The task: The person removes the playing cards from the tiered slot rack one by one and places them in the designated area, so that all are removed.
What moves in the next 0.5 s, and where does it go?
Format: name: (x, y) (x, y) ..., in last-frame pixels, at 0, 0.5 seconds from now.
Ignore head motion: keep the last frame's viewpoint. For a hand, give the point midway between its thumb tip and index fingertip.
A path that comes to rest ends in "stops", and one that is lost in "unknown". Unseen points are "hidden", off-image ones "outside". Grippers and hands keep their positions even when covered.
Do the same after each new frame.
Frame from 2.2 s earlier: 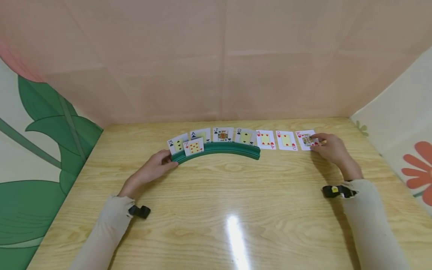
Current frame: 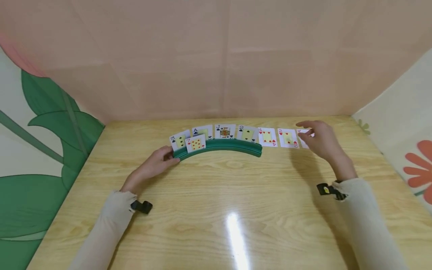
right hand: (305, 129) (285, 123)

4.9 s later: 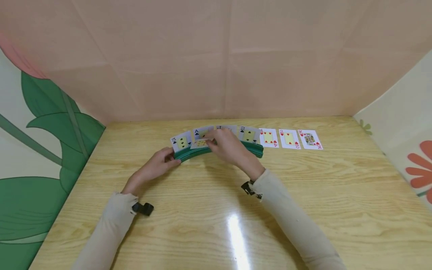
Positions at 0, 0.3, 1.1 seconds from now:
seven of diamonds playing card: (200, 143) (199, 141) (223, 148)
right hand: (211, 142) (210, 140) (233, 138)

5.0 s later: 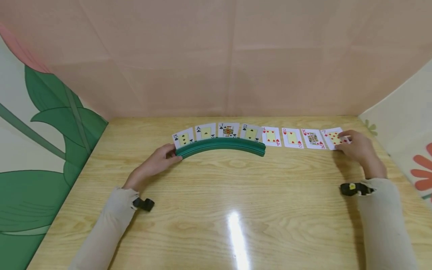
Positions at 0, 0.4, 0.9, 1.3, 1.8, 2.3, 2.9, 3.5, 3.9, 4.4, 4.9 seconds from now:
two of spades playing card: (250, 133) (250, 133) (250, 133) (250, 133) (250, 133) (250, 133) (250, 133) (250, 133) (251, 133) (257, 130) (274, 129)
right hand: (347, 139) (344, 140) (344, 138) (339, 130) (334, 125) (325, 119) (288, 124) (270, 135) (269, 135) (275, 130) (290, 123)

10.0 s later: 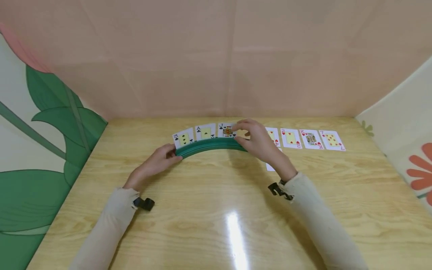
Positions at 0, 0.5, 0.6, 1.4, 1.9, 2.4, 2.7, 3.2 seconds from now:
jack of spades playing card: (227, 131) (227, 133) (228, 133) (234, 126) (239, 126) (253, 136) (267, 142) (282, 141)
right hand: (241, 134) (238, 138) (239, 137) (246, 130) (249, 127) (263, 135) (277, 141) (292, 140)

